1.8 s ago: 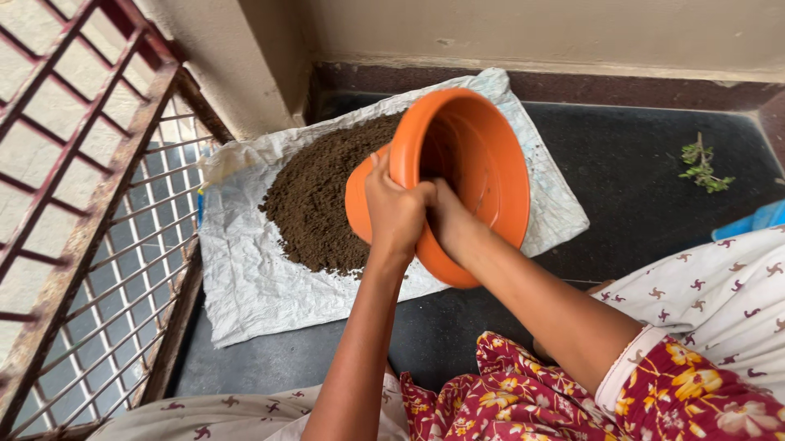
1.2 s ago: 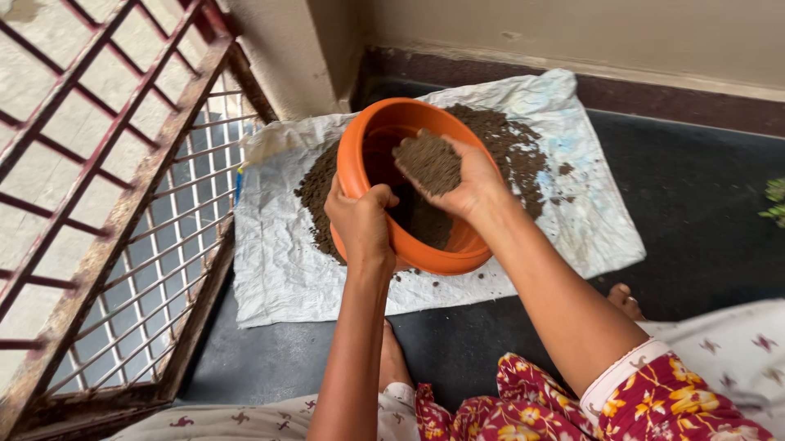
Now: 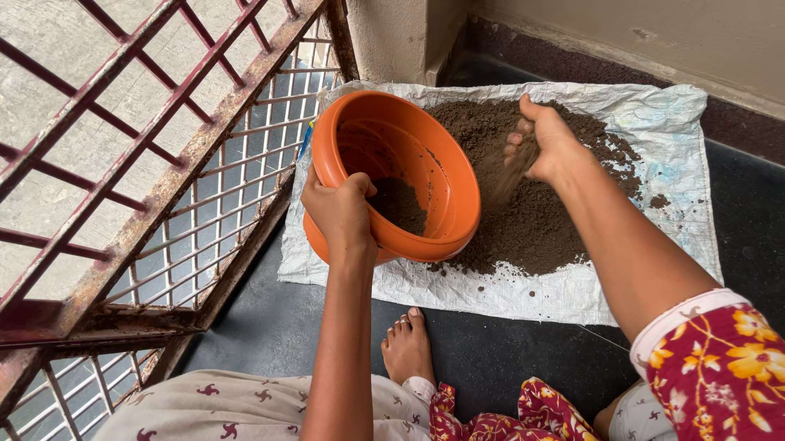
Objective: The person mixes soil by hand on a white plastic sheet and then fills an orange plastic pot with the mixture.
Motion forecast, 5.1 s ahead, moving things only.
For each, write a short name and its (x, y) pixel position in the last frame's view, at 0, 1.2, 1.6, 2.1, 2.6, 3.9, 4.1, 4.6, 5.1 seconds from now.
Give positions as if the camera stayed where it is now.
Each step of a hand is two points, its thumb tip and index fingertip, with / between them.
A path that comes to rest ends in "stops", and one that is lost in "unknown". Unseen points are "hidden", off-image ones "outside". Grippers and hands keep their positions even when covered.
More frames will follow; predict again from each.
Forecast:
orange plastic pot: (392, 179) (395, 182) (401, 181) (401, 183) (399, 185) (443, 181) (468, 186) (544, 221) (540, 236)
left hand: (366, 182)/(349, 152) (367, 187)/(349, 151) (374, 189)/(358, 154) (374, 190)/(359, 158) (373, 190)/(355, 152) (398, 189)/(390, 156) (421, 197)/(415, 144) (506, 226)/(506, 161) (534, 232)/(549, 167)
right hand: (522, 95)/(526, 126) (618, 105)/(612, 110) (608, 92)/(605, 117) (547, 128)/(542, 133) (533, 142)/(537, 146) (586, 108)/(586, 114) (497, 190)/(474, 181) (488, 210)/(485, 188) (508, 222)/(486, 210)

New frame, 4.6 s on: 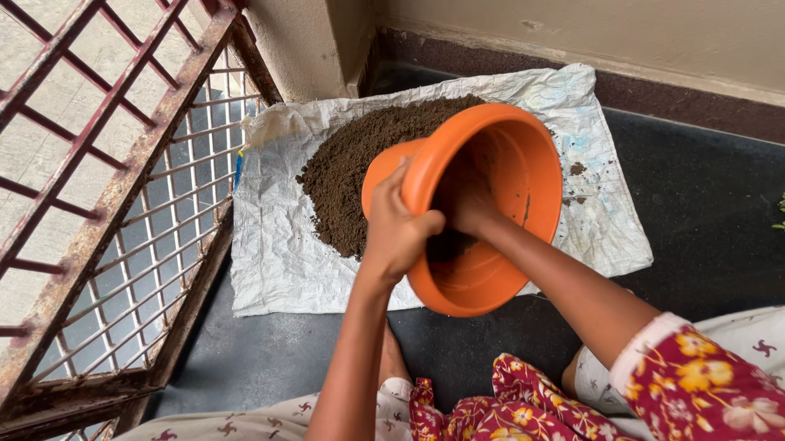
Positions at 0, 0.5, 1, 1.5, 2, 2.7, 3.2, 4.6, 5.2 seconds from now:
orange plastic pot: (471, 208) (467, 222) (477, 206) (369, 203) (251, 234) (270, 222) (287, 227) (425, 223) (451, 234)
left hand: (438, 218)/(429, 158) (462, 219)/(465, 159) (458, 206)/(450, 152) (337, 197)/(325, 180) (223, 226)/(202, 199) (239, 234)/(218, 204) (254, 237)/(239, 209) (367, 242)/(368, 189) (411, 239)/(410, 176)
right hand: (432, 207)/(426, 187) (453, 215)/(433, 207) (442, 201)/(421, 211) (411, 148)/(397, 138) (377, 157)/(367, 157) (399, 112)/(394, 110) (433, 126)/(429, 128) (389, 220)/(380, 212) (402, 220)/(401, 200)

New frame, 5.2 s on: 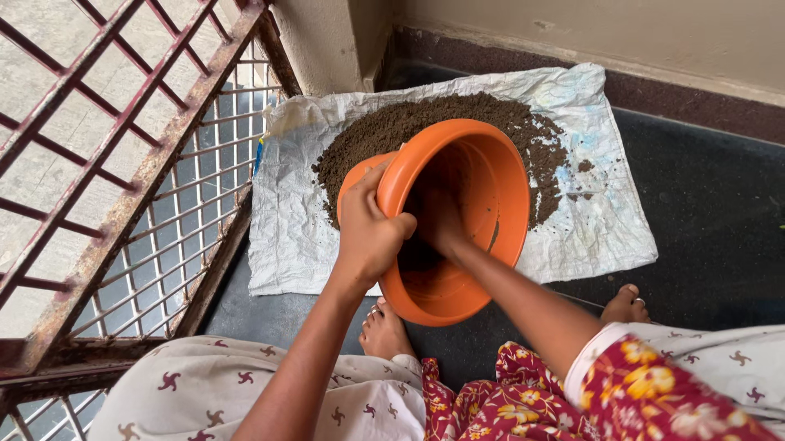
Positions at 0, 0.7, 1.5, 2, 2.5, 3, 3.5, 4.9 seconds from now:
orange plastic pot: (444, 219) (428, 226) (429, 189) (408, 165) (408, 155) (397, 138) (404, 128) (410, 129)
left hand: (405, 223)/(406, 163) (404, 220)/(399, 157) (396, 200)/(386, 143) (378, 177)/(363, 123) (376, 159)/(365, 119) (371, 138)/(360, 106) (373, 131)/(363, 97) (379, 135)/(369, 96)
right hand: (401, 209)/(401, 189) (382, 227)/(364, 231) (416, 173)/(404, 170) (525, 143)/(510, 131) (543, 123)/(534, 116) (535, 127)/(528, 121) (516, 138)/(515, 133) (513, 141)/(520, 154)

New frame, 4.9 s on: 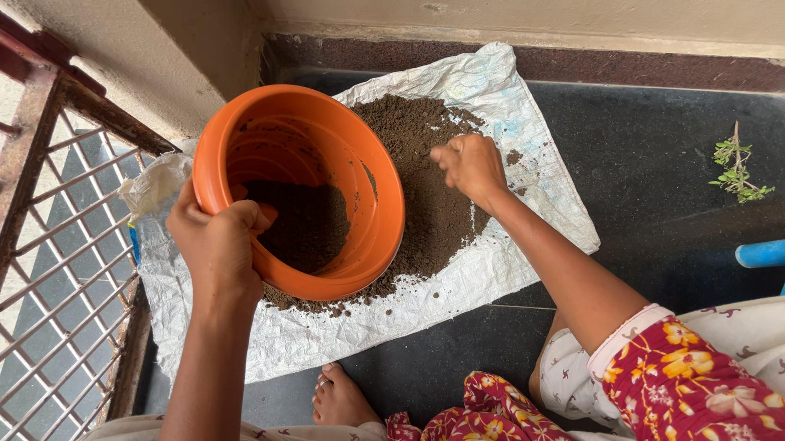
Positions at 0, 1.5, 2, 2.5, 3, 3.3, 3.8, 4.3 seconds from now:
orange plastic pot: (298, 192) (382, 212) (418, 258) (421, 263) (414, 275) (412, 278) (401, 258) (356, 209)
left hand: (257, 214)/(233, 165) (327, 241)/(305, 161) (355, 273)/(357, 180) (371, 257)/(370, 169) (368, 268)/(366, 174) (373, 262)/(373, 175) (372, 254)/(367, 158) (307, 225)/(267, 142)
right hand: (434, 156)/(445, 169) (385, 182)/(363, 159) (351, 210)/(344, 188) (372, 232)/(374, 217) (369, 244)/(384, 247) (355, 254)/(358, 260) (345, 238)/(329, 251) (351, 157)/(333, 161)

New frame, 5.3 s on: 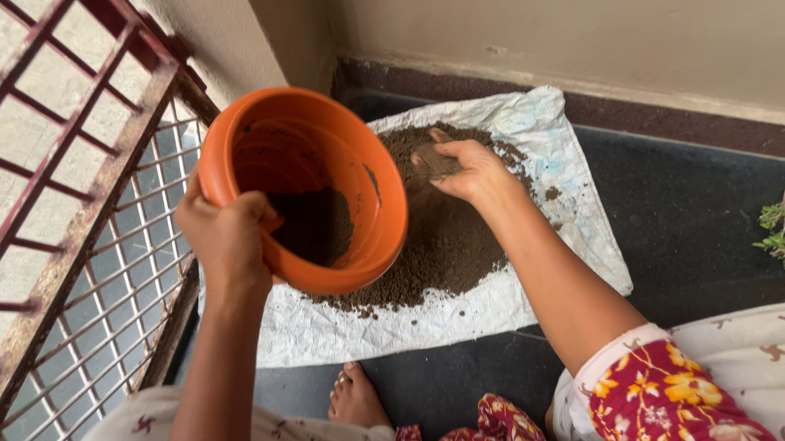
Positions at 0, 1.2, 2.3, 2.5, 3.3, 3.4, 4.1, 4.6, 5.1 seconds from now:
orange plastic pot: (303, 191) (261, 207) (275, 206) (274, 207) (283, 207) (284, 206) (291, 207) (306, 206) (399, 233)
left hand: (263, 204)/(237, 151) (222, 223)/(193, 178) (235, 222)/(206, 169) (233, 222)/(205, 170) (243, 226)/(210, 163) (245, 226)/(210, 162) (250, 229)/(214, 163) (266, 222)/(237, 156) (329, 246)/(337, 167)
right hand: (440, 139)/(432, 135) (429, 106)/(419, 117) (395, 149)/(401, 167) (407, 163)/(402, 169) (427, 150)/(432, 175) (426, 145)/(434, 174) (430, 165)/(420, 168) (386, 154)/(365, 159) (329, 258)/(316, 246)

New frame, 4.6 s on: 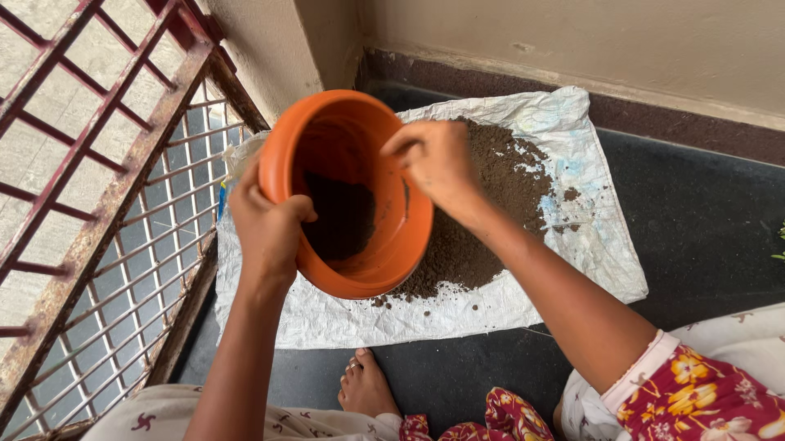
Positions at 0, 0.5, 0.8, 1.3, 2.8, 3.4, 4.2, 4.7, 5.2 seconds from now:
orange plastic pot: (345, 195) (439, 228) (453, 230) (464, 218) (451, 251) (445, 221) (326, 181) (295, 182) (324, 186)
left hand: (306, 208)/(282, 141) (370, 236)/(382, 158) (384, 239)/(396, 162) (391, 226)/(397, 152) (427, 235)/(434, 169) (397, 218)/(384, 156) (285, 196)/(256, 148) (256, 199)/(223, 144) (283, 203)/(244, 144)
right hand: (421, 149)/(400, 153) (357, 249)/(345, 236) (361, 235)/(353, 224) (394, 225)/(395, 218) (392, 241)/(375, 259) (418, 177)/(403, 179) (481, 135)/(469, 131) (418, 115)/(406, 131) (436, 155)/(434, 155)

